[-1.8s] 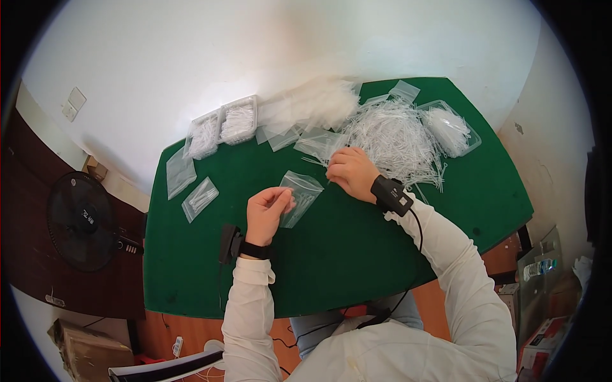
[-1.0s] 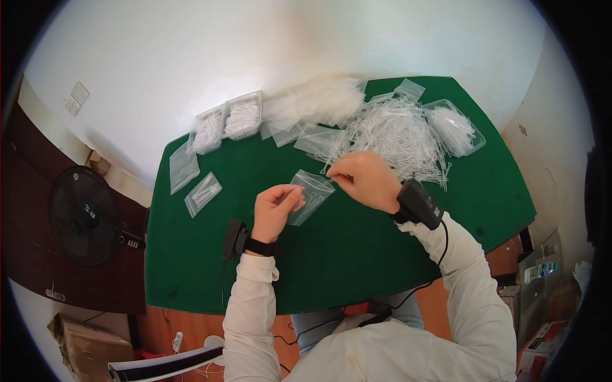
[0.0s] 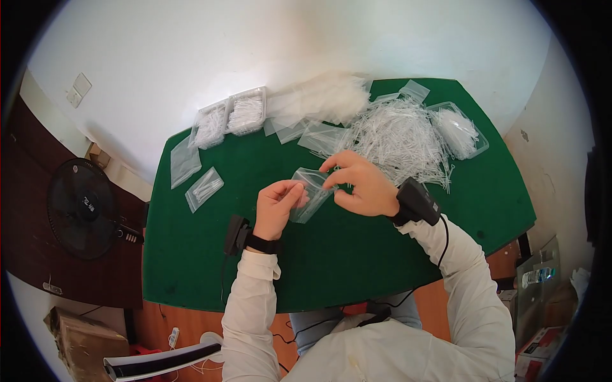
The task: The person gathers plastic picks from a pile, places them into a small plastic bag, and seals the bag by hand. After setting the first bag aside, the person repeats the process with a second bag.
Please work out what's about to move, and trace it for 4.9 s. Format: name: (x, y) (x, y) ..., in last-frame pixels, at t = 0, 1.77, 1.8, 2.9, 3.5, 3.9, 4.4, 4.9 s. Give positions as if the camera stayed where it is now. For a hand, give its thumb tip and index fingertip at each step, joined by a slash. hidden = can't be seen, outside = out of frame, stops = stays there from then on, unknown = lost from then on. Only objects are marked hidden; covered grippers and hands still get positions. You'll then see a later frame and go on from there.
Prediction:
small clear zip bag with picks: (311, 194) (310, 194) (311, 195) (316, 194) (298, 186) (304, 189) (308, 192) (310, 191)
clear plastic pick: hidden (342, 155) (343, 155) (319, 184) hidden hidden hidden hidden
left hand: (298, 187)/(303, 185) (298, 186)/(302, 184) (298, 186)/(303, 184) (305, 189)/(311, 188) (279, 183)/(288, 179) (294, 182)/(302, 179) (303, 192)/(302, 184) (304, 191)/(302, 184)
right hand: (342, 190)/(333, 186) (357, 144)/(355, 144) (358, 143)/(355, 144) (340, 179)/(333, 177) (360, 164)/(358, 157) (363, 168)/(359, 159) (362, 172)/(362, 171) (368, 159)/(368, 157)

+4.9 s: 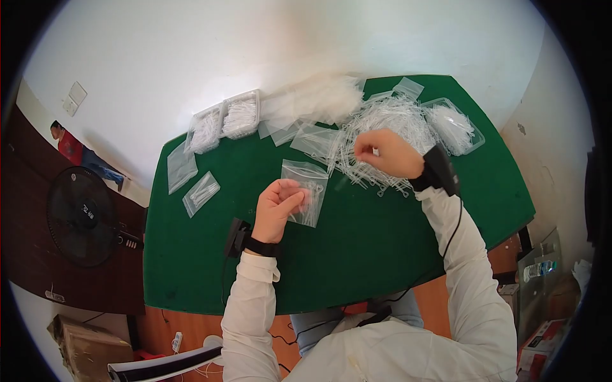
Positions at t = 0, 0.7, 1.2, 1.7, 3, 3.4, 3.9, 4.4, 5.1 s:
small clear zip bag with picks: (304, 193) (320, 199) (317, 209) (307, 196) (315, 200) (315, 200) (311, 201) (299, 191) (299, 193)
clear plastic pick: (346, 178) (327, 181) (317, 207) hidden hidden hidden hidden hidden hidden
clear plastic pick: hidden hidden hidden hidden (329, 167) (329, 168) (308, 192) hidden hidden
left hand: (298, 193)/(296, 186) (311, 200)/(313, 192) (313, 203)/(317, 197) (300, 194)/(303, 189) (307, 197)/(310, 192) (306, 197)/(311, 192) (305, 197)/(310, 193) (292, 188)/(297, 185) (291, 188)/(296, 186)
right hand: (362, 159)/(362, 156) (339, 172)/(338, 167) (335, 194)/(328, 194) (350, 168)/(348, 164) (344, 149)/(342, 145) (347, 149)/(347, 145) (325, 192)/(317, 183) (340, 168)/(333, 162) (341, 165)/(339, 163)

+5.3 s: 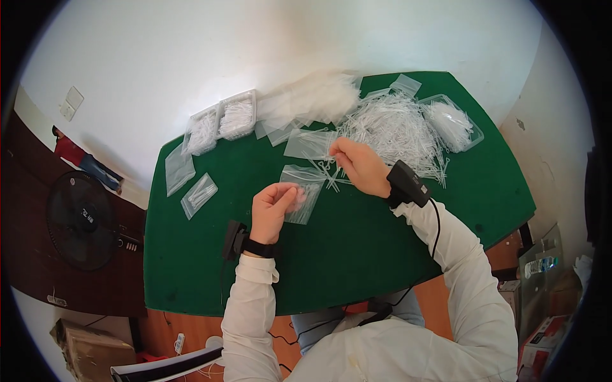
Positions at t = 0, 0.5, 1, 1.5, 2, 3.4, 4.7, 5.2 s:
small clear zip bag with picks: (300, 194) (309, 199) (312, 201) (312, 202) (293, 191) (305, 196) stops
clear plastic pick: (327, 164) (321, 179) (317, 187) (310, 202) hidden hidden hidden hidden
clear plastic pick: hidden hidden hidden hidden (330, 182) (321, 175) (308, 192) hidden
left hand: (292, 190)/(297, 188) (300, 196)/(304, 193) (303, 197)/(308, 193) (305, 198)/(310, 194) (287, 186)/(288, 179) (297, 192)/(301, 189) (296, 190)/(305, 192) (293, 188)/(303, 189)
right hand: (339, 158)/(335, 156) (338, 167)/(335, 165) (327, 171)/(326, 166) (322, 193)/(320, 193) (335, 175)/(332, 173) (343, 163)/(337, 162) (333, 184)/(321, 184) (331, 190)/(320, 185)

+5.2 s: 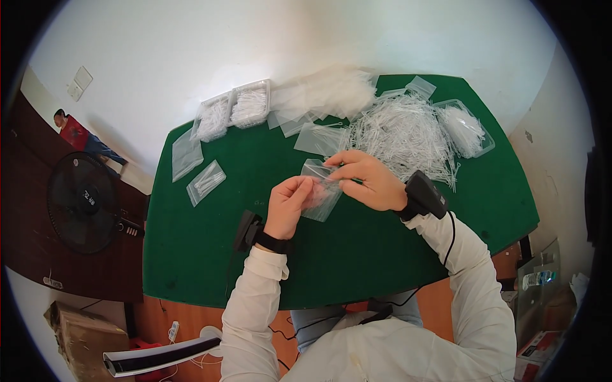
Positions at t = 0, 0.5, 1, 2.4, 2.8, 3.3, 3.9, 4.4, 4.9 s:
small clear zip bag with picks: (320, 190) (318, 185) (326, 206) (330, 211) (326, 206) (329, 182) (334, 173) (229, 171) (210, 182)
left hand: (305, 181)/(315, 182) (302, 178)/(314, 176) (313, 188)/(316, 185) (320, 189)/(320, 187) (307, 182)/(308, 187) (318, 182)/(321, 178) (326, 192)/(324, 182) (226, 183)/(223, 177) (215, 199)/(215, 201)
right hand: (345, 185)/(334, 179) (339, 173)/(339, 174) (336, 189)/(338, 189) (329, 187)/(335, 187) (332, 181)/(343, 183) (339, 163)/(349, 171) (337, 176)/(335, 165) (332, 178)/(330, 170) (327, 183)/(328, 178)

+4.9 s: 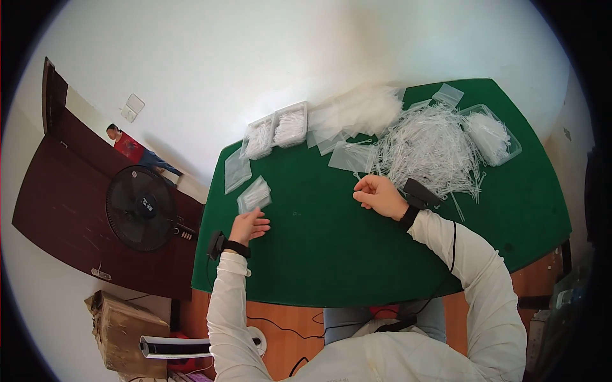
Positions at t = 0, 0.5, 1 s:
left hand: (259, 210)/(260, 211) (286, 195)/(277, 186) (368, 206)/(365, 190)
right hand: (355, 196)/(356, 192) (363, 187)/(365, 184) (365, 166)/(364, 159)

